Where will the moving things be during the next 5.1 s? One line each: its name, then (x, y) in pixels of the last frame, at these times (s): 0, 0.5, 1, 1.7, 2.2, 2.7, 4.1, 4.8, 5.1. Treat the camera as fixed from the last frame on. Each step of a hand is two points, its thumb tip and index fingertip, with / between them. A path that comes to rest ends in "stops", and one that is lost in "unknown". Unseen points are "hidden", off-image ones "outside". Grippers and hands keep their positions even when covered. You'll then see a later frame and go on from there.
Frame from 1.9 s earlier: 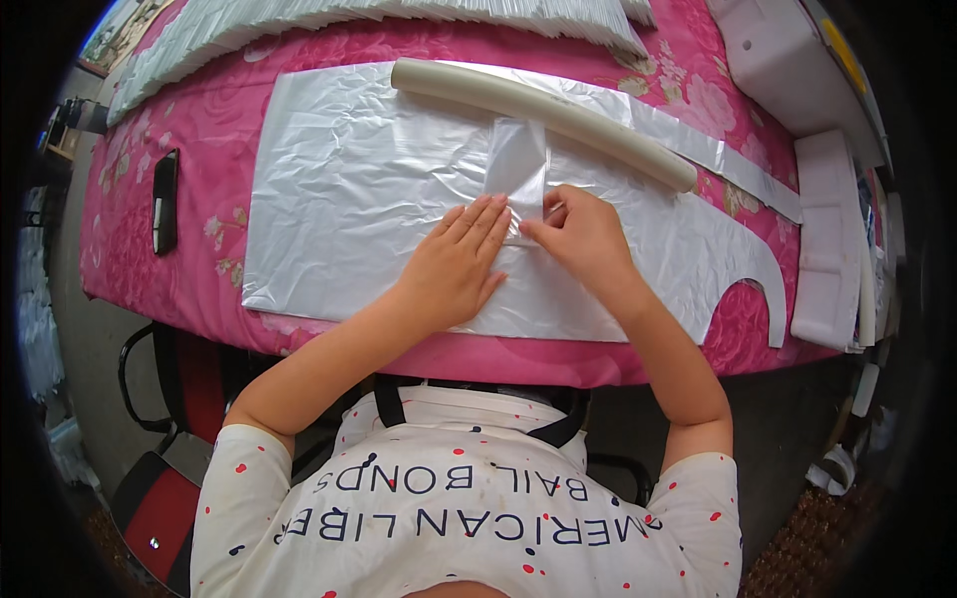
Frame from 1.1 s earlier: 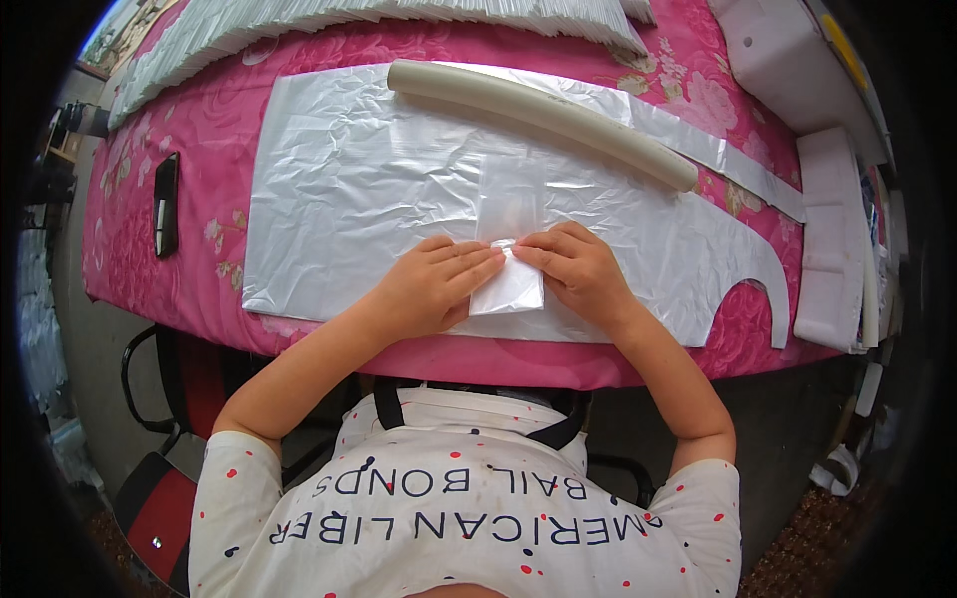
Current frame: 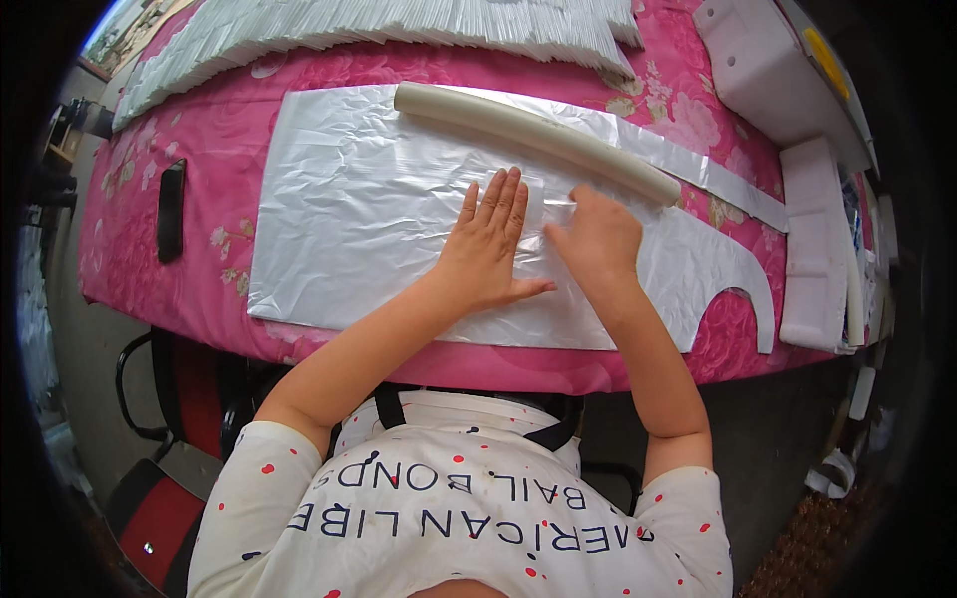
off-white plastic pipe: (544, 133) (544, 133) (544, 133) (544, 133) (528, 189) (573, 254) stops
white plastic apron: (532, 224) (445, 286) (402, 376) (714, 125) stops
white plastic apron: (464, 221) (464, 221) (464, 221) (464, 221) (464, 221) (549, 234) (487, 243) (505, 245) (511, 239)
left hand: (549, 284)/(522, 185) (370, 373)/(386, 380) (382, 387)/(380, 378) (428, 357)/(433, 306) (506, 308)/(512, 231) (574, 339)/(594, 277) (490, 310)/(464, 308) (461, 296)/(463, 291) (360, 243)/(364, 247)
right hand: (544, 224)/(567, 211) (408, 286)/(416, 230) (408, 360)/(408, 354) (721, 126)/(738, 127) (580, 277)/(588, 238) (749, 286)/(755, 273) (459, 337)/(471, 309) (535, 314)/(542, 296) (716, 280)/(715, 278)

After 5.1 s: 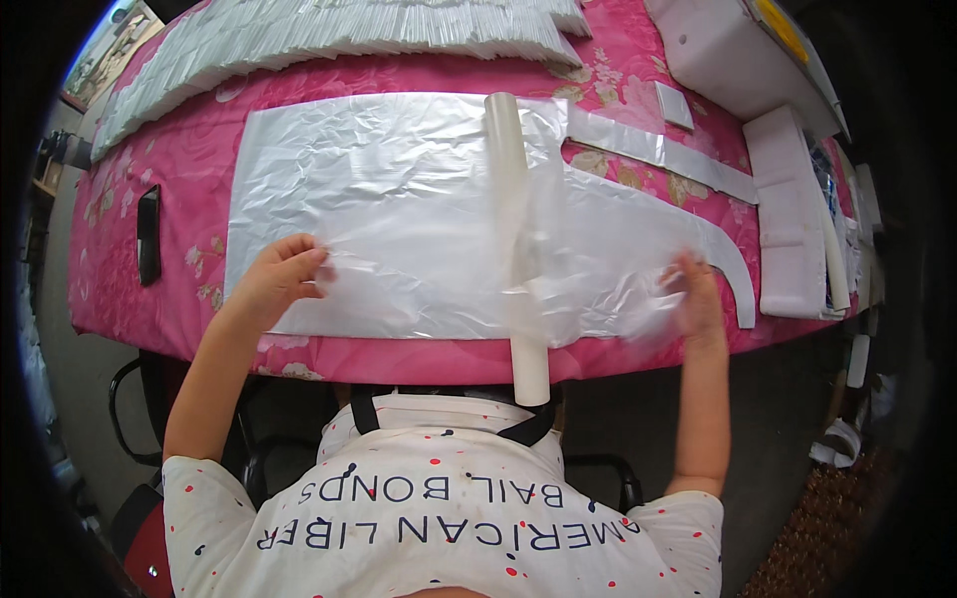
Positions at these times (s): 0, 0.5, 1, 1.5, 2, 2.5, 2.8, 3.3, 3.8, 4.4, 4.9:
off-white plastic pipe: (517, 242) (517, 242) (539, 253) (537, 250) (534, 245) (534, 245) (534, 245) (534, 245) (532, 249) (447, 234) (518, 247)
white plastic apron: (441, 224) (439, 222) (436, 221) (446, 217) (449, 214) (447, 216) (446, 211) (423, 210) (422, 210) (334, 215) (352, 223)
left hand: (320, 250)/(325, 254) (286, 244)/(291, 239) (262, 220)/(269, 203) (504, 255)/(512, 203) (502, 258)/(507, 206) unknown
right hand: (682, 256)/(681, 254) (682, 293)/(681, 294) (517, 383)/(540, 378) (514, 384)/(535, 379) (528, 155)/(537, 184) (731, 136)/(725, 118) (516, 62)/(504, 34) (276, 247)/(292, 199) (548, 299)/(545, 249) (362, 315)/(355, 257) (507, 329)/(500, 250)

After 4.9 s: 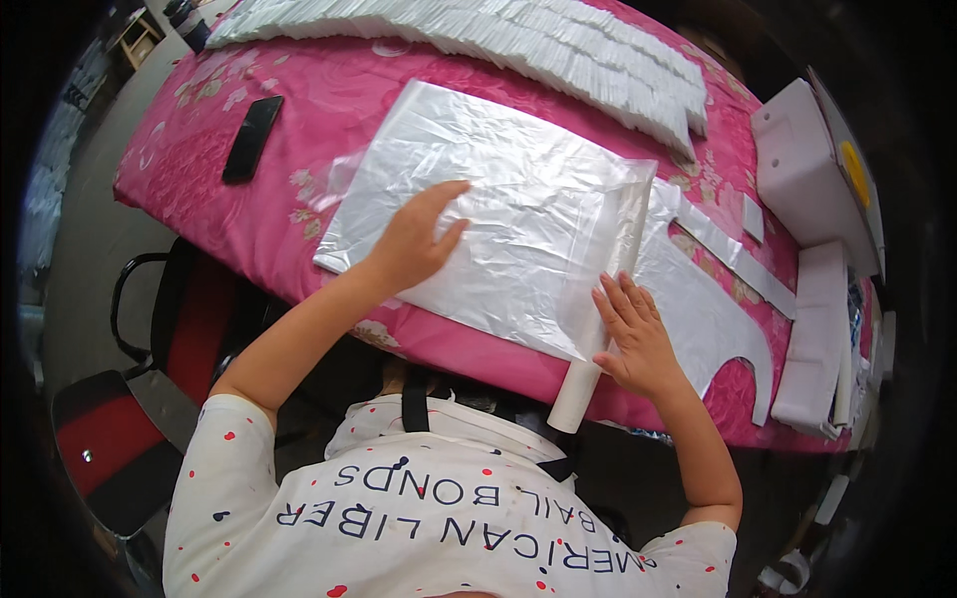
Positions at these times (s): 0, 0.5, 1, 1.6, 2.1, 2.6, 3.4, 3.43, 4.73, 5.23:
off-white plastic pipe: (615, 292) (617, 293) (620, 294) (455, 227) (380, 184) (436, 202) (501, 242) (499, 243) (461, 325) (446, 391)
white plastic apron: (486, 217) (516, 222) (515, 220) (407, 207) (379, 177) (452, 171) (528, 207) (527, 210) (537, 270) (607, 268)
left hand: (459, 222)/(466, 184) (611, 281)/(622, 238) (594, 265)/(602, 208) (320, 268)/(320, 233) (354, 301)/(325, 250) (324, 340)/(432, 335) (446, 311)/(450, 299) (446, 312)/(449, 307) (391, 381)/(407, 395) (353, 420)/(366, 401)

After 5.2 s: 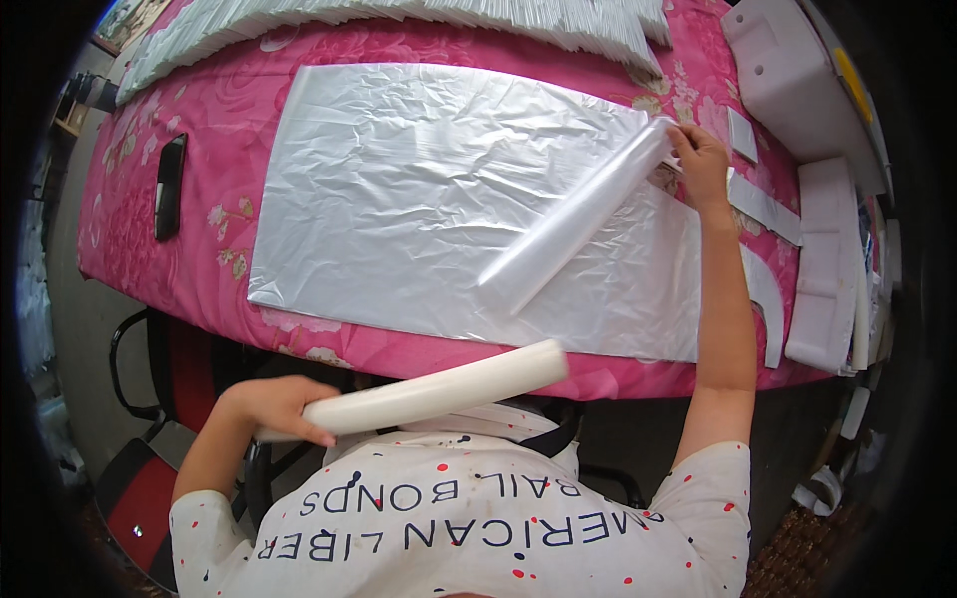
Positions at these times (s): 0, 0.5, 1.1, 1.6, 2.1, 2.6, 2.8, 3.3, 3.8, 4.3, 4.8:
off-white plastic pipe: (419, 396) (501, 281) (505, 286) (627, 219) (545, 149) (550, 129) stops
white plastic apron: (580, 217) (513, 233) (517, 231) (513, 241) (512, 246) (507, 253) (511, 271) (516, 249) (523, 201) (526, 202) (506, 252)
left hand: (332, 448)/(344, 420) (470, 365)/(508, 321) (478, 399)/(515, 340) (475, 388)/(522, 345) (489, 395)/(526, 354) (452, 378)/(475, 364) (455, 377)/(489, 351) (481, 302)/(491, 222) (512, 310)/(514, 232) (491, 263)/(515, 214) (457, 302)/(493, 271)
right hand: (670, 129)/(669, 129) (568, 121)/(567, 122) (517, 302)/(510, 246) (631, 252)/(638, 210) (552, 170)/(541, 127) (538, 309)/(496, 279) (529, 312)/(500, 282) (529, 280)/(522, 269) (529, 234)/(533, 249) (552, 243)/(529, 208) (527, 291)/(509, 273)

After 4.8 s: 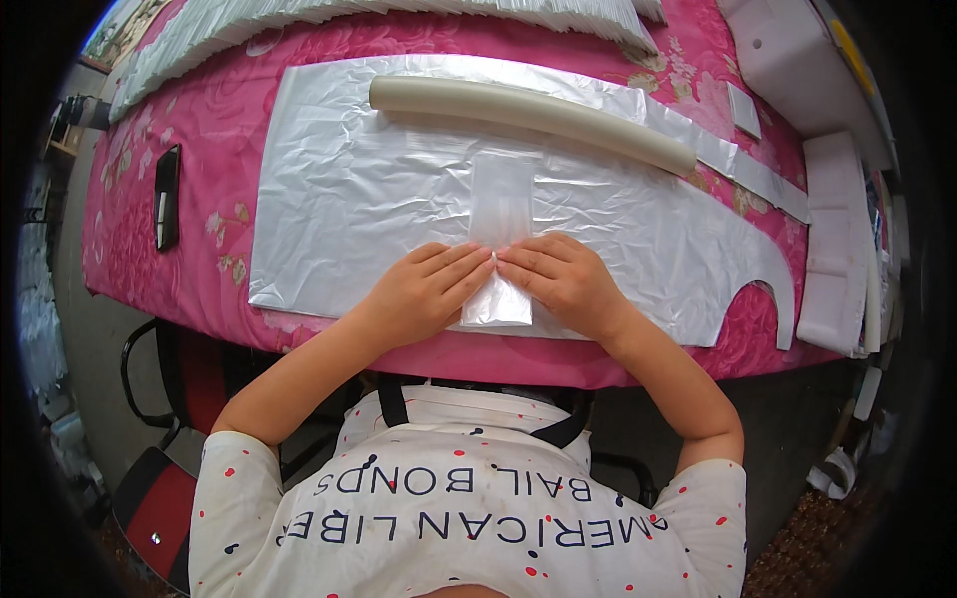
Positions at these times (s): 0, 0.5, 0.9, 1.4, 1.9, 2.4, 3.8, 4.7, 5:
off-white plastic pipe: (534, 114) (534, 114) (534, 114) (534, 114) (534, 114) (534, 114) (498, 203) (593, 249) (591, 249)
white plastic apron: (499, 242) (509, 215) (503, 199) (517, 206) (472, 276) (396, 375) (703, 90) stops
white plastic apron: (452, 197) (452, 197) (452, 197) (452, 197) (452, 197) (452, 197) (452, 197) (600, 227) (583, 229)
left hand: (456, 295)/(490, 262) (470, 266)/(485, 223) (476, 207)/(459, 143) (543, 257)/(514, 164) (475, 347)/(480, 248) (391, 385)/(406, 330) (532, 288)/(530, 208) (610, 348)/(632, 278) (515, 256)/(522, 248)
right hand: (526, 280)/(507, 263) (537, 250)/(531, 243) (524, 201)/(536, 227) (524, 207)/(539, 229) (537, 326)/(545, 316) (438, 363)/(417, 347) (564, 316)/(569, 260) (730, 286)/(734, 281) (562, 371)/(566, 342)

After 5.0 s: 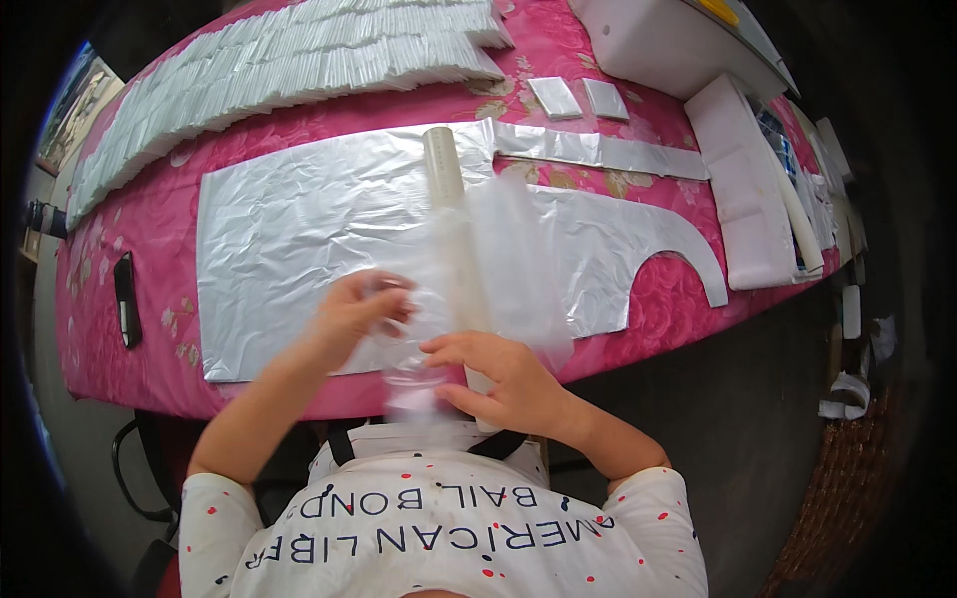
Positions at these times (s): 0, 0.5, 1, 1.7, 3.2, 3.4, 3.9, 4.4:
off-white plastic pipe: (464, 272) (467, 275) (482, 274) (475, 273) (478, 273) (469, 274) (303, 287) (264, 275)
white plastic apron: (411, 254) (376, 256) (383, 249) (384, 248) (372, 254) (365, 254) (273, 271) (251, 262)
left hand: (395, 296)/(405, 288) (257, 273)/(262, 234) (457, 297)/(456, 239) (455, 299)/(451, 242) (435, 150)/(449, 163) (420, 161)/(415, 153) (216, 320)/(216, 300) (284, 384)/(231, 354)
right hand: (450, 381)/(444, 354) (468, 402)/(505, 391) (485, 384)/(508, 381) (557, 113)/(540, 105) (496, 294)/(480, 252) (477, 315)/(455, 261) (298, 347)/(280, 303) (245, 337)/(235, 303)

